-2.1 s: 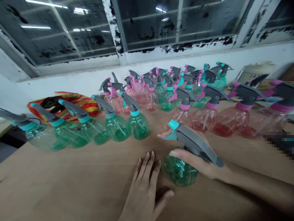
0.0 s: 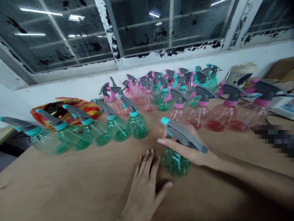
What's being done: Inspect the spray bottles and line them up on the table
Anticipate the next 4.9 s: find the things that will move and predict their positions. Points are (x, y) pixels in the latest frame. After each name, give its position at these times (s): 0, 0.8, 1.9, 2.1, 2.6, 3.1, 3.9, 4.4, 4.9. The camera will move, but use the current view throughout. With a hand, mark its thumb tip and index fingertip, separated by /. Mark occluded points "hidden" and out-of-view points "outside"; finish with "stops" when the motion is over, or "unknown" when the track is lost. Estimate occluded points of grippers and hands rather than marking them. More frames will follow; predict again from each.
green spray bottle: (178, 152) (180, 157) (159, 121) (158, 120) stops
pink spray bottle: (177, 112) (177, 112) (177, 112) (177, 112) (177, 112) (177, 112) (191, 141) (204, 188) (213, 191)
left hand: (167, 181)/(159, 157) (167, 182)/(160, 157) (169, 183)/(160, 160) (169, 182)/(160, 159) (166, 182)/(159, 159) (165, 181)/(159, 157) (175, 178)/(163, 148) (209, 208)/(185, 156) outside/(194, 160)
right hand: (159, 141)/(165, 142) (173, 167)/(169, 134) (156, 128)/(164, 113) (154, 126)/(163, 112) (179, 118)/(181, 117) (173, 113)/(181, 107) (189, 144)/(193, 132) (205, 199)/(201, 172) (198, 171)/(184, 157)

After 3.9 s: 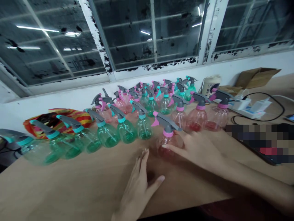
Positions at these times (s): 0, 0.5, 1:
pink spray bottle: (168, 141) (173, 176) (176, 176)
left hand: (157, 176)/(148, 150) (181, 196)/(163, 155) (186, 211)/(171, 157)
right hand: (166, 144)/(172, 134) (171, 183)/(173, 165) (164, 161)/(156, 152)

